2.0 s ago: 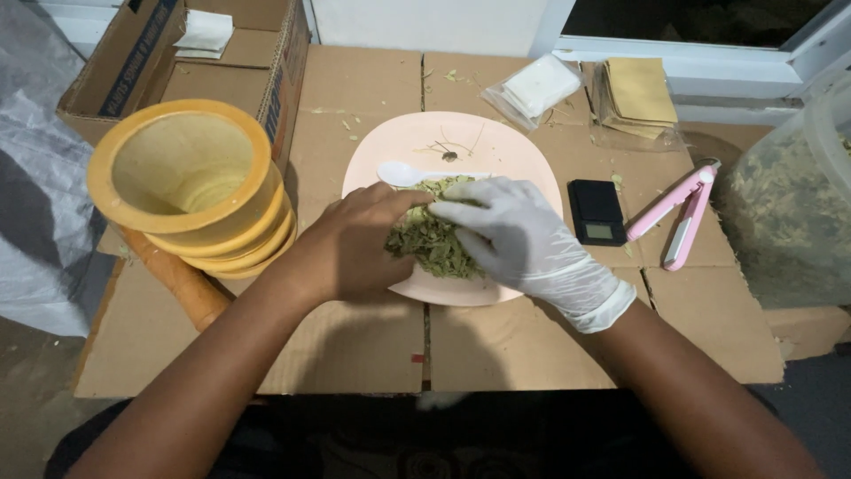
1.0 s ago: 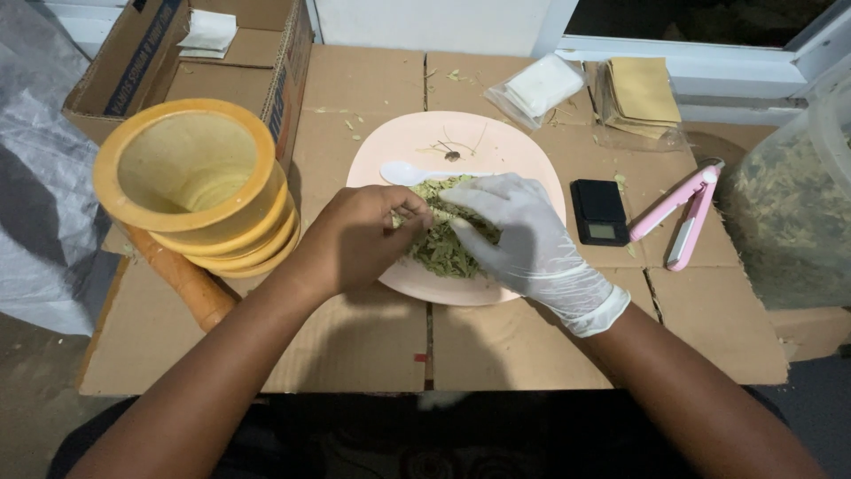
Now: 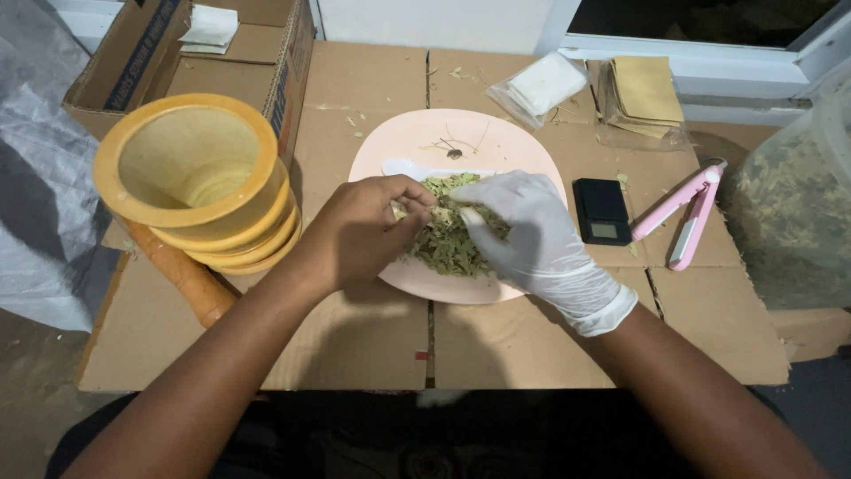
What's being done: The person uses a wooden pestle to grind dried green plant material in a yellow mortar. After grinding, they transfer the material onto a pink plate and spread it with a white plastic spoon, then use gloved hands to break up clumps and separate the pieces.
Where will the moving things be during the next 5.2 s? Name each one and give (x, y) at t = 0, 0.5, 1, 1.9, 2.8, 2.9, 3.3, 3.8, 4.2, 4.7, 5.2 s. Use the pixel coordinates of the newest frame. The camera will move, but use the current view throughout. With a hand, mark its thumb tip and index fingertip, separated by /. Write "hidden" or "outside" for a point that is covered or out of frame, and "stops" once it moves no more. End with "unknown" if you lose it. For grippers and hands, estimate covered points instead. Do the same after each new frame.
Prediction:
pile of dried green leaves: (451, 228) (452, 225) (462, 225) (460, 216) (460, 224) (463, 224) (468, 224) (468, 226) (467, 225) (465, 226) (452, 224)
left hand: (420, 216)/(431, 208) (392, 245)/(403, 210) (464, 281)/(448, 181) (432, 208)/(443, 179) (422, 258)/(419, 199) (422, 257)/(420, 201) (447, 227)/(444, 203) (444, 217)/(448, 211) (442, 207)/(448, 201) (431, 200)/(439, 176) (417, 242)/(425, 203)
right hand: (459, 216)/(447, 198) (508, 259)/(491, 192) (478, 281)/(459, 186) (480, 204)/(468, 178) (511, 245)/(497, 195) (520, 258)/(501, 201) (503, 252)/(481, 212) (502, 253)/(479, 214) (499, 255)/(476, 215) (489, 247)/(474, 201) (475, 252)/(463, 213)

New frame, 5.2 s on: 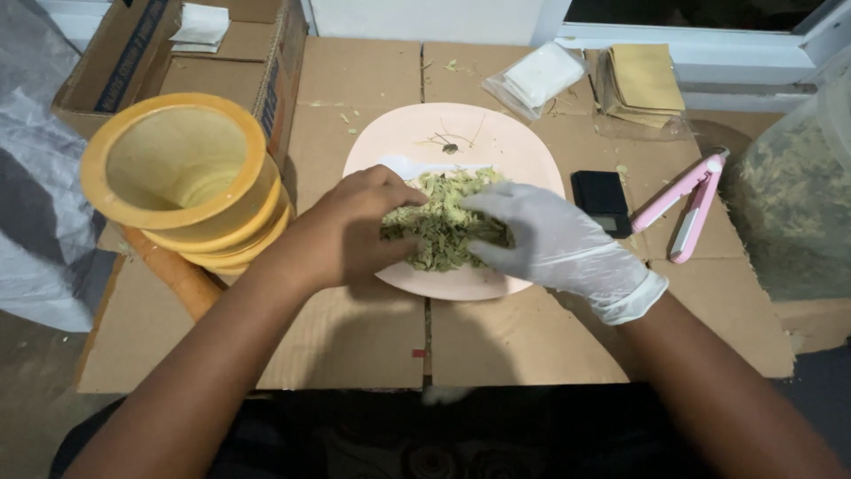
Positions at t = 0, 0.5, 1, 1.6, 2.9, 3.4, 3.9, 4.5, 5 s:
left hand: (410, 239)/(418, 199) (405, 232)/(415, 202) (413, 220)/(419, 195) (432, 252)/(436, 223) (433, 238)/(431, 213) (416, 244)/(413, 205) (413, 241)/(419, 219) (422, 220)/(434, 200) (439, 218)/(445, 207)
right hand: (469, 247)/(457, 208) (473, 226)/(460, 214) (478, 209)/(466, 191) (460, 226)/(450, 204) (464, 222)/(459, 209) (517, 222)/(500, 202) (466, 233)/(456, 215) (490, 197)/(475, 166) (472, 218)/(456, 165)

